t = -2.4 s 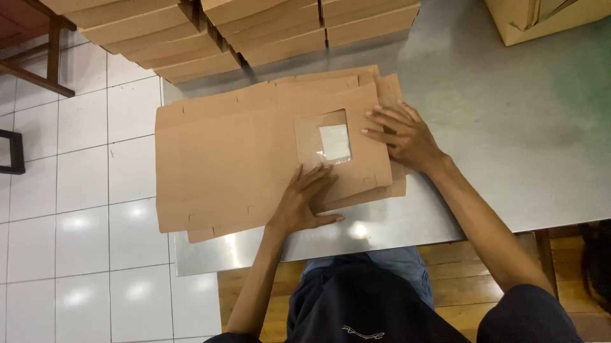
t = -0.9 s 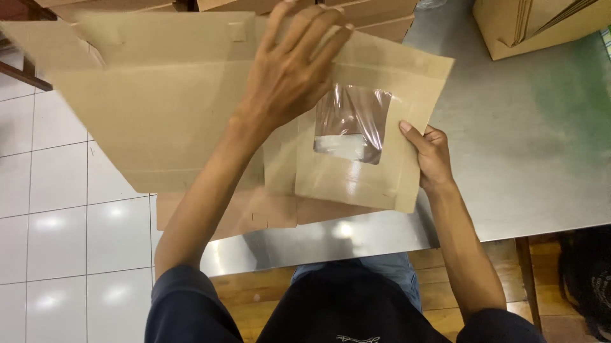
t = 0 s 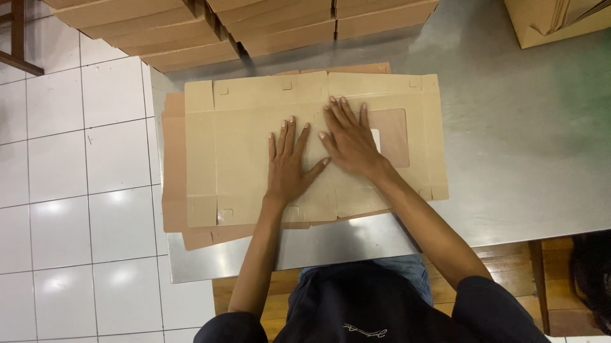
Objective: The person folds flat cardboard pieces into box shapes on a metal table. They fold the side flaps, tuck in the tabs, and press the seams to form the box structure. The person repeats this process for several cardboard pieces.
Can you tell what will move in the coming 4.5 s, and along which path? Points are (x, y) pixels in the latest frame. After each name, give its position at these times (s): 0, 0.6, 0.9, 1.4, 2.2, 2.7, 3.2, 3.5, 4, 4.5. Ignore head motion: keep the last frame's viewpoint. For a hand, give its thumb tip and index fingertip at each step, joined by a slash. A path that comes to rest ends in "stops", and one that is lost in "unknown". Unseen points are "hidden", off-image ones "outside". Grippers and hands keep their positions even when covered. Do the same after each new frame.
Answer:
flat cardboard box blank with clear window: (313, 149) (311, 149) (312, 147) (319, 145) (311, 143) (310, 144) (313, 143) (303, 143) stops
left hand: (330, 159)/(310, 124) (328, 159)/(307, 124) (403, 201)/(384, 150) (368, 185)/(344, 150) (318, 165)/(295, 140) (264, 164)/(231, 145) (318, 155)/(306, 130) (311, 155)/(294, 129) (350, 153)/(331, 123) (402, 154)/(396, 121)
right hand: (321, 135)/(324, 110) (405, 122)/(416, 97) (406, 122)/(416, 97) (407, 124)/(416, 98) (342, 209)/(340, 177) (396, 192)/(402, 159) (322, 157)/(315, 134) (381, 141)/(388, 113) (420, 137)/(428, 113) (420, 141)/(423, 116)

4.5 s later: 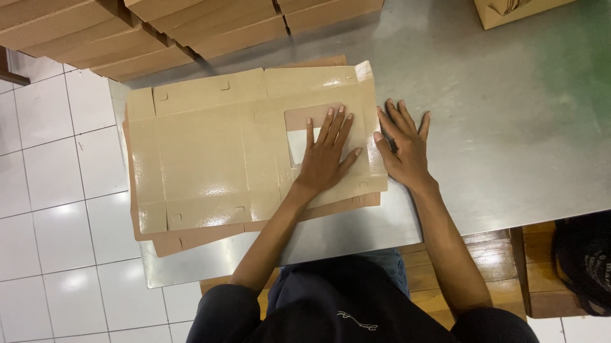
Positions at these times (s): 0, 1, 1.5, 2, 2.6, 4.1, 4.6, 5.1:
right hand: (374, 135)/(377, 109) (357, 124)/(355, 96) (356, 130)/(353, 103) (362, 195)/(362, 166) (358, 160)/(358, 134) (357, 182)/(361, 152) (352, 177)/(358, 149) (352, 117)/(349, 91)

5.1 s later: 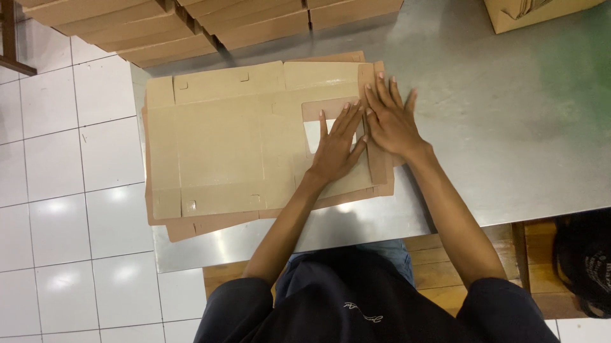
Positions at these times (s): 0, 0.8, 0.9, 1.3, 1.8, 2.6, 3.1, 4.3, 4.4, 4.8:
flat cardboard box blank with clear window: (269, 136) (266, 138) (268, 139) (270, 138) (270, 134) (234, 164) (248, 145) (259, 151) stops
left hand: (366, 138)/(364, 107) (347, 127)/(349, 107) (346, 126)/(349, 108) (362, 188)/(370, 186) (310, 186)/(307, 176) (311, 86)/(287, 79) (304, 68)/(292, 64) (357, 146)/(357, 116) stops
right hand: (369, 110)/(366, 85) (378, 134)/(383, 129) (378, 132)/(384, 127) (375, 132)/(384, 128) (373, 133)/(384, 128) (392, 127)/(412, 153) (368, 127)/(376, 145) (369, 131)/(378, 131) (369, 135)/(379, 131) (373, 158)/(384, 154)

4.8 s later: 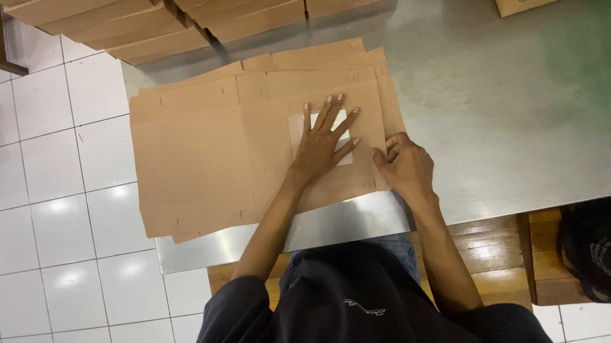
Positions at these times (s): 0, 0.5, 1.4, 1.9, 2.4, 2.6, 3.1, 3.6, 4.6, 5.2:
right hand: (376, 152)/(388, 147) (358, 158)/(369, 128) (372, 126)/(378, 106) (352, 87)/(402, 49) (361, 131)/(405, 86) (365, 153)/(408, 105) (371, 170)/(412, 125) (362, 128)/(403, 85) (360, 124)/(395, 87) (370, 162)/(398, 122)

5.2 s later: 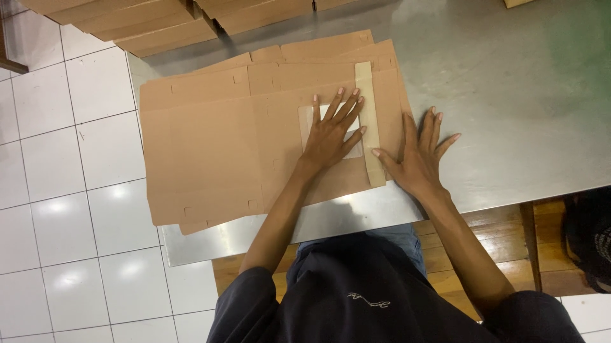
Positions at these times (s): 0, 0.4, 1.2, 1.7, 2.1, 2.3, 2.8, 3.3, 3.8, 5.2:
flat cardboard box blank with clear window: (265, 139) (265, 140) (266, 138) (265, 138) (265, 140) (268, 141) (275, 130) (243, 169) (219, 158) (270, 145)
left hand: (364, 128)/(364, 99) (364, 129)/(363, 99) (364, 127)/(363, 100) (365, 126)/(363, 97) (366, 125)/(356, 87) (361, 121)/(353, 87) (389, 179)/(402, 168) (346, 167)/(356, 138) (343, 152)/(354, 122) (363, 172)/(365, 143)
right hand: (379, 153)/(406, 113) (380, 166)/(408, 127) (371, 107)/(405, 70) (364, 73)/(400, 43) (361, 101)/(379, 90) (388, 101)/(383, 97) (388, 81)/(383, 66) (398, 121)/(395, 119) (394, 129)/(404, 121) (398, 169)/(383, 145)

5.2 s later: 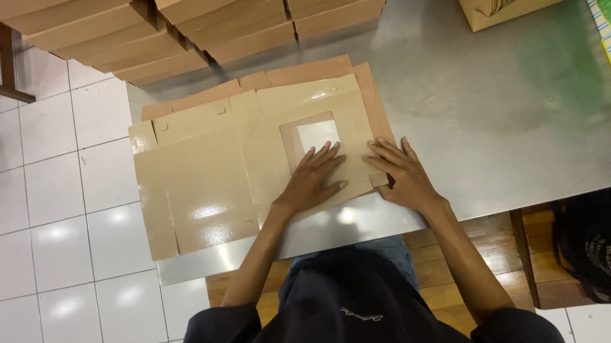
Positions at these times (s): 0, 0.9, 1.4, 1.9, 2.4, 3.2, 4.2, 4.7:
flat cardboard box blank with clear window: (256, 162) (245, 161) (244, 161) (243, 160) (244, 161) (244, 161) (242, 161) (243, 174)
left hand: (345, 185)/(346, 158) (353, 169)/(347, 140) (352, 164)/(345, 141) (353, 163)/(345, 139) (352, 163)/(345, 139) (353, 164)/(345, 140) (353, 163)/(344, 139) (351, 194)/(340, 130)
right hand: (379, 182)/(364, 160) (362, 172)/(364, 135) (362, 173)/(359, 138) (360, 171)/(358, 135) (350, 173)/(355, 129) (366, 170)/(363, 130) (362, 170)/(358, 128) (350, 129)/(349, 102)

